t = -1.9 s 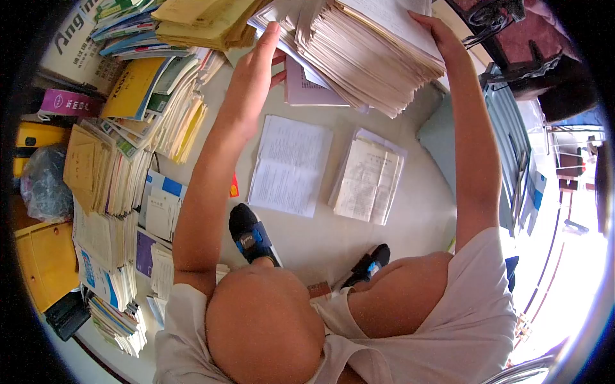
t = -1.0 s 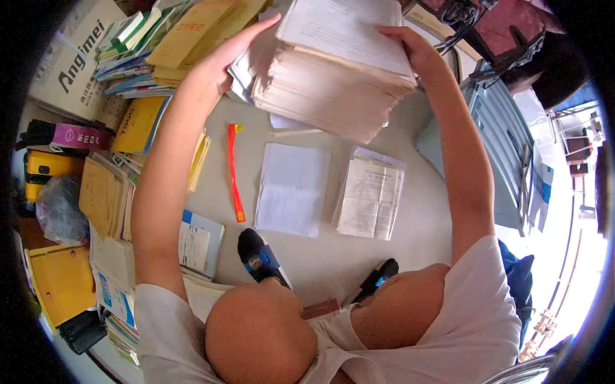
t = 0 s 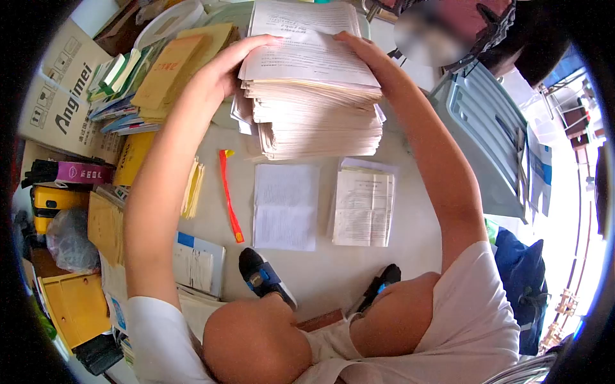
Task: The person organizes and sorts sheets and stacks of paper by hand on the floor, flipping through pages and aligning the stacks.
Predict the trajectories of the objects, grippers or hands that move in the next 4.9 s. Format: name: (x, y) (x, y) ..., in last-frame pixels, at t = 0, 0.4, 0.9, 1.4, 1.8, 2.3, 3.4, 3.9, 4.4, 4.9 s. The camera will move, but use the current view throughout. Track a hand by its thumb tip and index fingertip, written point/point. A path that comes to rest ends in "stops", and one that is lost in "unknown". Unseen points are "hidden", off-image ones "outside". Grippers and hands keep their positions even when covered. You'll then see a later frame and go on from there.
thick stack of printed papers: (309, 75) (348, 80) (478, 212) (464, 252) (445, 251) (460, 249) (457, 245) (435, 240) (440, 242) (441, 243)
left hand: (286, 39)/(284, 49) (326, 63)/(297, 46) (444, 253)/(443, 191) (445, 247)/(446, 223) (435, 238)/(442, 219) (454, 244)/(458, 225) (464, 231)/(457, 211) (429, 230)/(415, 220) (442, 234)/(426, 230) (442, 236)/(432, 222)
right hand: (335, 37)/(332, 46) (385, 36)/(380, 39) (485, 233)/(487, 206) (463, 273)/(469, 262) (447, 268)/(457, 258) (467, 268)/(466, 261) (469, 249)/(468, 242) (454, 245)/(447, 246) (455, 248)/(448, 248) (456, 250)/(447, 249)

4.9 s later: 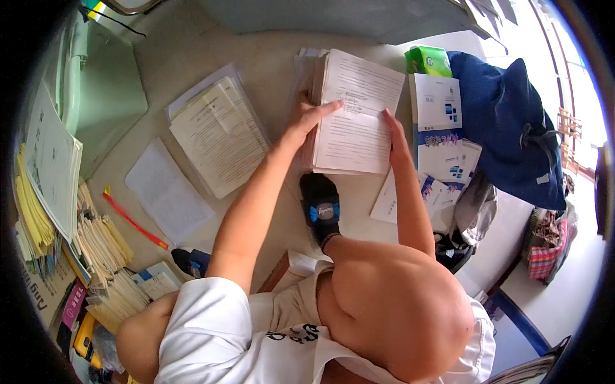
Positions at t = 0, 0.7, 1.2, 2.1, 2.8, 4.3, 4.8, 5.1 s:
thick stack of printed papers: (356, 113) (396, 118) (387, 116) (380, 103) (364, 132) (372, 109) (364, 92) (355, 111)
left hand: (342, 108)/(325, 92) (376, 141)/(360, 96) (339, 128)/(305, 90) (351, 129)/(328, 83) (331, 137)/(314, 95) (332, 134)/(301, 51) (329, 118)/(315, 75) (317, 105)/(304, 85)
right hand: (387, 112)/(377, 114) (414, 143)/(413, 120) (403, 148)/(414, 115) (388, 134)/(396, 108) (391, 134)/(391, 109) (384, 147)/(441, 95) (389, 113)/(403, 85) (390, 98)/(374, 101)

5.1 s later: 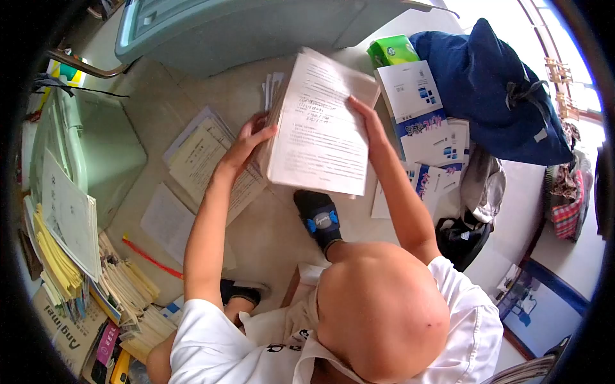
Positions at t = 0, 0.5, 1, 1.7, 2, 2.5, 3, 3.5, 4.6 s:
thick stack of printed papers: (320, 123) (317, 140) (320, 136) (321, 142) (322, 142) (321, 139) (324, 138) (326, 132) (323, 130)
left hand: (278, 128)/(269, 112) (284, 148)/(276, 137) (284, 129)/(274, 123) (290, 138)/(279, 133) (289, 136)/(278, 134) (282, 138)/(268, 133) (332, 185)/(336, 144) (332, 169)/(334, 124) (317, 150)/(329, 121)
right hand: (351, 101)/(340, 107) (381, 133)/(366, 131) (363, 105)/(351, 113) (369, 131)/(368, 127) (369, 126)/(367, 124) (379, 132)/(361, 133) (375, 154)/(355, 141) (360, 162)/(344, 144) (369, 152)/(343, 143)

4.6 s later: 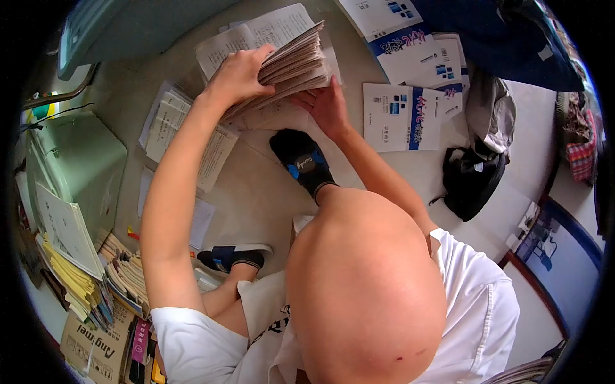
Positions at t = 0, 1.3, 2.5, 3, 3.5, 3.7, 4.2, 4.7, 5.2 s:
thick stack of printed papers: (274, 62) (267, 48) (261, 50) (275, 71) (281, 82) (281, 82) (285, 79) (322, 57) (307, 58)
left hand: (271, 85)/(275, 51) (247, 58)/(260, 13) (255, 73)/(269, 34) (300, 99)/(313, 80) (247, 93)/(221, 96) (253, 96)/(233, 107) (256, 91)/(252, 84) (261, 85)/(253, 67) (240, 84)/(250, 64)
right hand: (335, 75)/(305, 73) (287, 90)/(285, 91) (292, 7)/(282, 20) (326, 55)/(317, 44) (321, 57)/(334, 56) (320, 58)/(338, 62) (322, 61)/(337, 66) (355, 102)/(351, 98) (392, 60)/(356, 51)

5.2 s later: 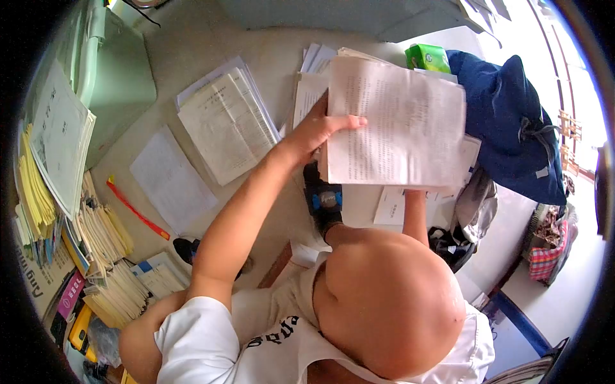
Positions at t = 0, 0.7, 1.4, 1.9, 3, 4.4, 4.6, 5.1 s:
thick stack of printed papers: (394, 123) (347, 117) (347, 119) (357, 119) (373, 121) (376, 119) (363, 100) (339, 104)
left hand: (363, 121)/(360, 105) (316, 104)/(294, 102) (327, 118)/(310, 95) (328, 113)/(318, 106) (365, 133)/(333, 82) (336, 82)/(333, 82) (356, 89)/(340, 75) (320, 90)/(293, 90)
right hand: (440, 151)/(418, 132) (387, 131)/(388, 133) (381, 131)/(386, 130) (395, 164)/(357, 158) (394, 141)/(396, 121) (393, 134)/(398, 112) (383, 107)/(374, 102) (357, 109)/(364, 111)

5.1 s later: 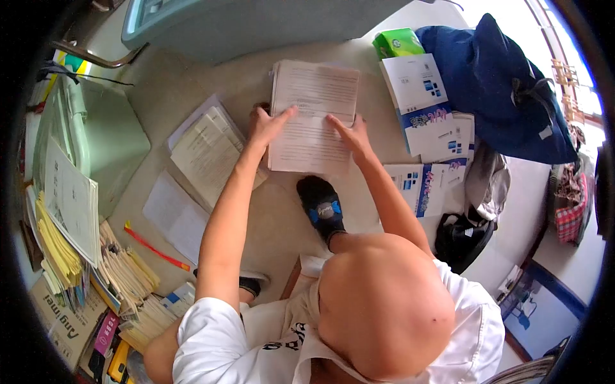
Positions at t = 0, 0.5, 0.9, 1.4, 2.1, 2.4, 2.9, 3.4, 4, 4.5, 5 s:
thick stack of printed papers: (313, 117) (325, 119) (351, 134) (338, 121) (321, 114) (318, 115) (319, 114) (323, 116) (334, 113) (316, 105) (255, 154)
left hand: (291, 108)/(268, 113) (308, 124)/(291, 103) (327, 166)/(312, 128) (307, 138)/(283, 101) (305, 112)/(290, 116) (295, 111)/(277, 119) (299, 105)/(293, 117) (305, 120)/(288, 98) (293, 132)/(263, 94) (284, 122)/(254, 76) (223, 165)/(223, 137)
right hand: (328, 118)/(340, 117) (342, 120)/(345, 117) (366, 152)/(364, 141) (357, 142)/(362, 127) (339, 96)/(344, 96) (332, 102)/(338, 106) (338, 102)/(343, 106) (341, 107)/(345, 105) (368, 129)/(367, 104) (348, 126)/(349, 107) (281, 130)/(276, 123)

